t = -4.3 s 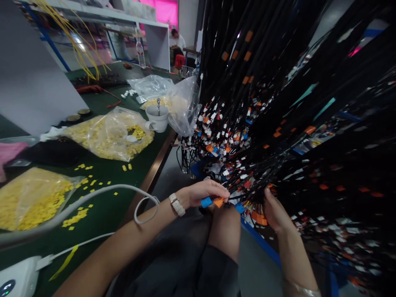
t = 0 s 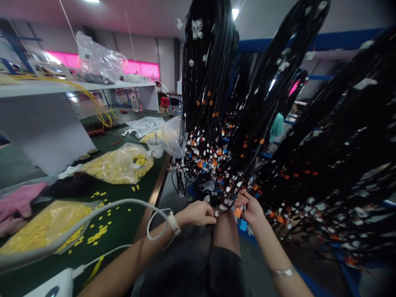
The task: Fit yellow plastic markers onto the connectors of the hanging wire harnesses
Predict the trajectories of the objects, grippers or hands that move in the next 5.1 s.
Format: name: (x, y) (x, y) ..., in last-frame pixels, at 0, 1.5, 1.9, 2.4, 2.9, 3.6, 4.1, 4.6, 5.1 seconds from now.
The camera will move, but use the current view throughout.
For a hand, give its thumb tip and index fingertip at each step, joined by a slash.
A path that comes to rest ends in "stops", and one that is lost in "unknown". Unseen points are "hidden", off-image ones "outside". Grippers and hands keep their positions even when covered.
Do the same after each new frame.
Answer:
black wire harness with coloured connectors: (239, 202) (234, 201) (233, 200) (234, 202) (231, 205) (230, 210) (225, 209) (222, 206) (221, 205)
left hand: (216, 224)/(216, 222) (228, 260)/(226, 258) (217, 257)/(224, 252) (216, 257)/(223, 251) (217, 258)/(224, 252) (225, 238)/(224, 240) (220, 219)/(220, 228) (212, 208)/(213, 213) (210, 206)/(210, 207)
right hand: (241, 188)/(243, 193) (239, 191)/(237, 198) (238, 191)/(236, 198) (240, 193)/(237, 199) (238, 196)/(234, 201) (237, 200)/(234, 206) (233, 198)/(229, 204) (227, 199)/(225, 204) (219, 203)/(224, 208)

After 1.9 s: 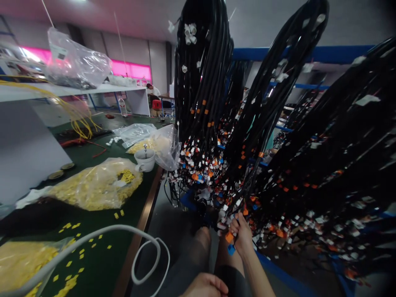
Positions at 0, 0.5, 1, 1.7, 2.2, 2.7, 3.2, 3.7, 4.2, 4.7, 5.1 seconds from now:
black wire harness with coloured connectors: (234, 223) (234, 225) (232, 230) (232, 239) (226, 238) (223, 233) (221, 232) (220, 230) (221, 231) (225, 231) (221, 230)
small yellow plastic marker: hidden hidden hidden hidden hidden hidden hidden (209, 232) (210, 231) (218, 229) (217, 228)
left hand: outside/(227, 294) outside/(226, 294) outside/(228, 296) (228, 277)/(227, 277) (221, 252)/(221, 261) (211, 237)/(212, 241) (209, 235)/(209, 234) (208, 232)/(208, 233) (210, 231)/(210, 229) (221, 228)/(219, 232) (219, 229)/(218, 233)
right hand: (239, 212)/(237, 219) (241, 215)/(238, 221) (239, 218)/(235, 224) (239, 226)/(237, 233) (234, 224)/(231, 231) (228, 224)/(225, 230) (219, 230)/(225, 235) (220, 234)/(224, 235) (223, 235)/(228, 232) (227, 236)/(231, 231) (223, 235)/(226, 230)

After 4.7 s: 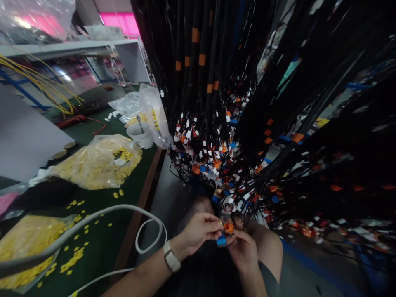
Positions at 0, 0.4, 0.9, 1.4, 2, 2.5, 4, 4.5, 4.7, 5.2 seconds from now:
left hand: (224, 226)/(222, 226) (221, 226)/(221, 228) (219, 229)/(220, 230) (221, 229)/(219, 230) (220, 227)/(216, 229) (221, 229)/(220, 240) (219, 224)/(219, 238) (212, 218)/(214, 214) (212, 212)/(215, 211) (213, 213)/(217, 215)
right hand: (233, 231)/(238, 225) (227, 230)/(232, 224) (227, 230)/(230, 224) (225, 228)/(230, 224) (223, 228)/(230, 230) (225, 229)/(231, 230) (227, 221)/(227, 221) (236, 213)/(227, 214) (234, 215)/(231, 216) (235, 214)/(238, 208)

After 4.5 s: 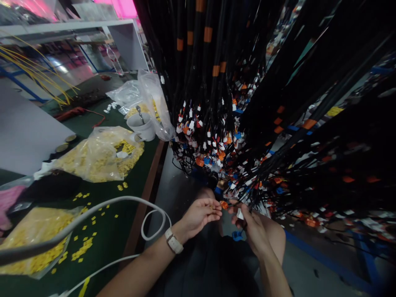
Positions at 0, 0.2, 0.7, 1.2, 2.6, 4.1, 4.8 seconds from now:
black wire harness with coloured connectors: (236, 212) (238, 213) (240, 212) hidden (228, 211) stops
left hand: (218, 210)/(219, 206) (218, 205)/(221, 203) (219, 205)/(223, 207) (223, 213)/(222, 211) (224, 211)/(223, 214) (227, 219)/(232, 212) (227, 215)/(226, 199)
right hand: (242, 205)/(233, 206) (241, 207)/(237, 208) (242, 206)/(245, 200) unknown

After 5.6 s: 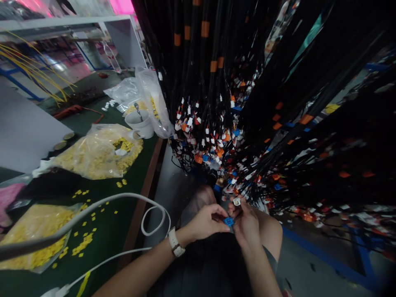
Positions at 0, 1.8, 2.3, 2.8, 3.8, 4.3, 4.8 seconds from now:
black wire harness with coloured connectors: (235, 209) (244, 210) (246, 212) (248, 216) (244, 213) (241, 211) (240, 211)
left hand: (233, 231)/(227, 218) (115, 207)/(118, 209) (118, 209)/(121, 204) outside (231, 212)/(237, 214) (229, 213)/(234, 216) (227, 212)/(231, 216)
right hand: (240, 197)/(239, 198) (237, 212)/(242, 209) (241, 214)/(246, 211) (245, 223)/(249, 217) (240, 214)/(242, 209) (236, 212)/(238, 206) (236, 212)/(238, 207)

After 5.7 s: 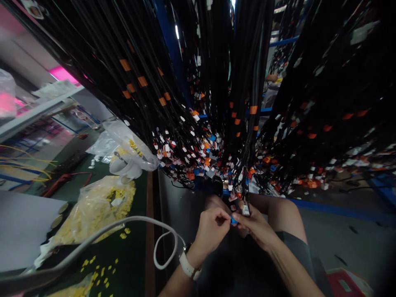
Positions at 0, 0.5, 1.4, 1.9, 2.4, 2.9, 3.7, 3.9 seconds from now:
black wire harness with coloured connectors: (240, 211) (241, 212) (242, 215) (243, 217) (244, 216) (226, 208) (217, 204) (215, 200)
left hand: (228, 219)/(233, 221) (229, 220)/(233, 222) (240, 232)/(244, 225) (243, 242)/(245, 232) (244, 238)/(244, 229) (228, 213)/(228, 200) (219, 214)/(222, 216) (215, 211)/(218, 212)
right hand: (233, 214)/(238, 209) (234, 213)/(237, 208) (236, 218)/(237, 209) (238, 225)/(238, 212) (237, 223)/(238, 211) (217, 233)/(218, 206) (236, 174)/(240, 162) (236, 174)/(235, 175)

